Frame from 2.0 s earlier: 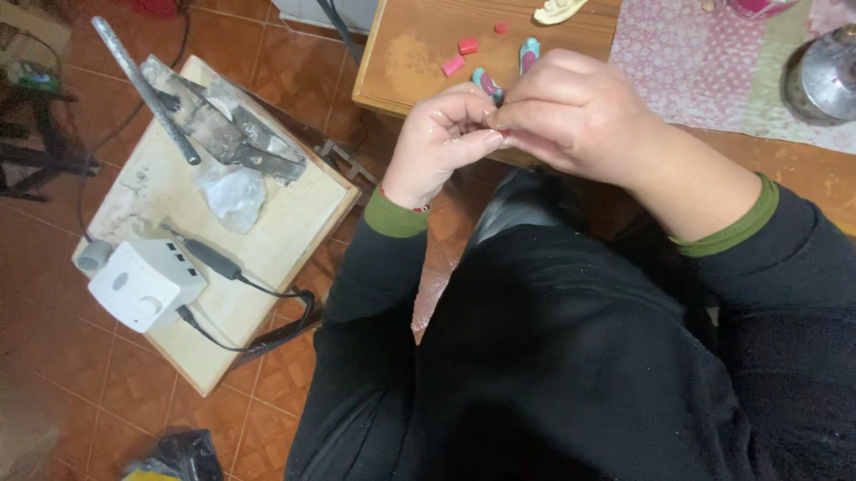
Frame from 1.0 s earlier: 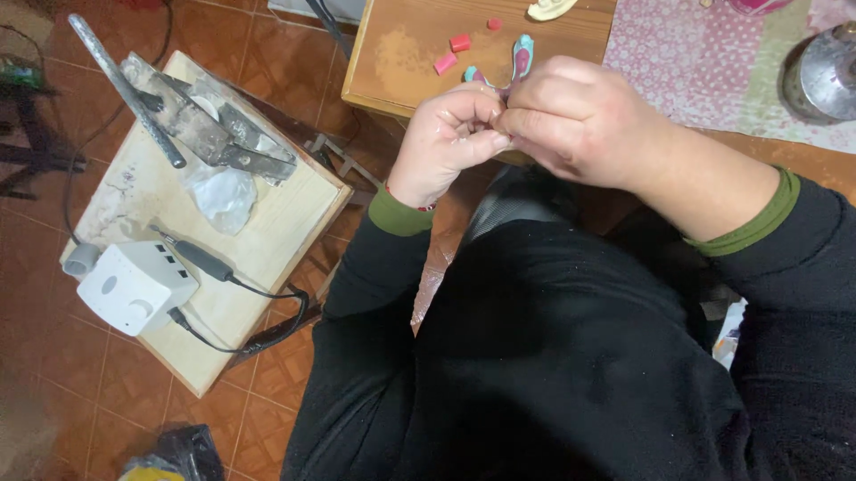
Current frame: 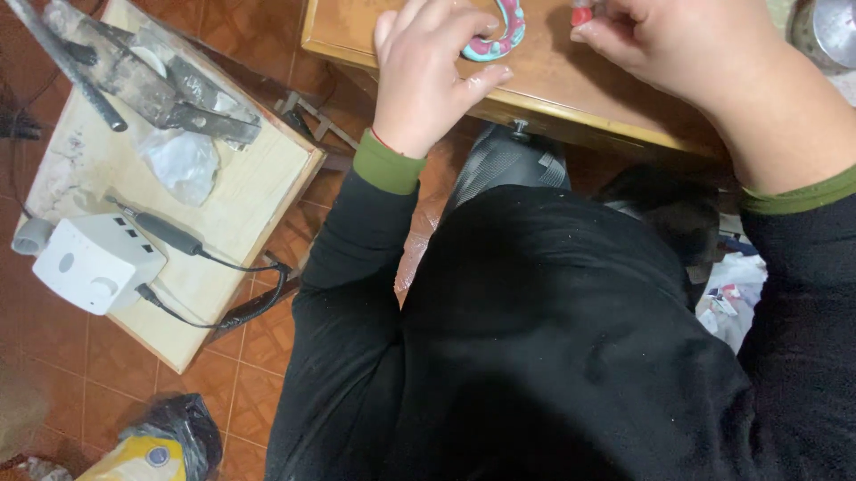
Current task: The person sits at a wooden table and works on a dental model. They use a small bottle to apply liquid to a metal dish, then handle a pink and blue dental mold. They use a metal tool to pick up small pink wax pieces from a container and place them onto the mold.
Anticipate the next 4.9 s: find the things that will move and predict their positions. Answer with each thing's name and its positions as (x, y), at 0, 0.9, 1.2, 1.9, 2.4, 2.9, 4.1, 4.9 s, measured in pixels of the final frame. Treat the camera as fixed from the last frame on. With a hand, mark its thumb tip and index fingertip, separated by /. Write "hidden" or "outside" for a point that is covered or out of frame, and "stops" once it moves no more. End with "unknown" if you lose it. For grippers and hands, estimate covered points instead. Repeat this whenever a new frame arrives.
pink and blue dental mold: (506, 40) (522, 50) (540, 44) (532, 45) stops
small red wax piece: (582, 17) (565, 38) (561, 38) stops
left hand: (501, 70)/(492, 34) (481, 46)/(505, 40) (520, 64)/(528, 33) (533, 63)/(526, 34) stops
right hand: (579, 30)/(602, 22) (563, 54)/(571, 29) unknown

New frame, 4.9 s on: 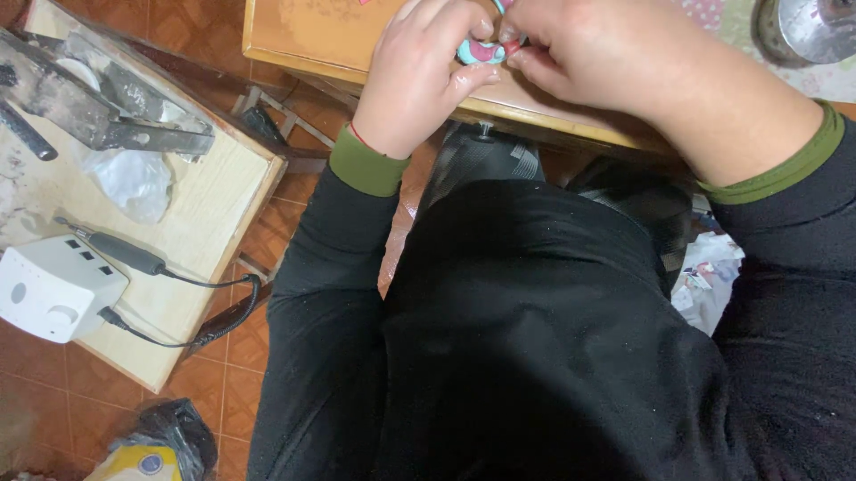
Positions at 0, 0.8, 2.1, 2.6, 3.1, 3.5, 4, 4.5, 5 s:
pink and blue dental mold: (487, 51) (486, 52) (506, 38) (521, 15) stops
small red wax piece: (511, 47) (510, 48) (520, 27) stops
red wax square: hidden hidden hidden outside outside (495, 41) (504, 24) (710, 27) (733, 18)
left hand: (492, 73)/(478, 33) (488, 72)/(482, 29) (474, 77)/(456, 35) outside (437, 10)/outside (497, 56)/(498, 20) (503, 42)/(511, 5) (696, 47)/(720, 1) (721, 33)/outside
right hand: (511, 65)/(524, 45) (509, 60)/(513, 40) (575, 34)/(588, 25) (650, 80)/(656, 90) (656, 79)/(655, 87) (651, 81)/(654, 88) (669, 74)/(679, 84) outside outside

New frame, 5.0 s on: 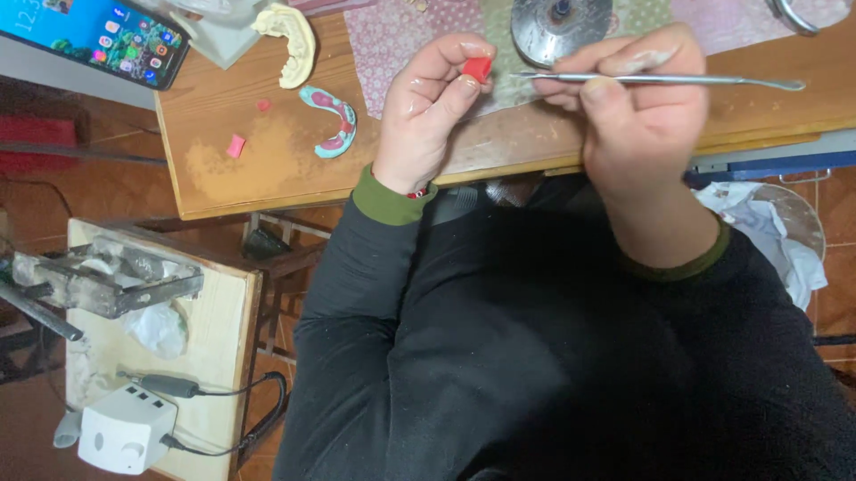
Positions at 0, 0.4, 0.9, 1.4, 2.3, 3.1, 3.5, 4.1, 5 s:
red wax square: (476, 68) (477, 76) (474, 76) outside outside outside outside outside outside
metal wax spatula: (662, 79) (614, 104) (598, 112) (684, 20) (709, 12) (726, 15) (688, 19) (689, 21) (718, 27)
left hand: (473, 81)/(481, 49) (475, 91)/(483, 62) (481, 93)/(484, 70) (478, 74)/(449, 12) (476, 74)/(452, 22) stops
right hand: (596, 74)/(622, 68) (559, 91)/(589, 82) (541, 97)/(571, 90) (638, 6)/outside outside (675, 3)/outside (649, 2)/outside (661, 1)/(674, 13) (686, 13)/(701, 18)

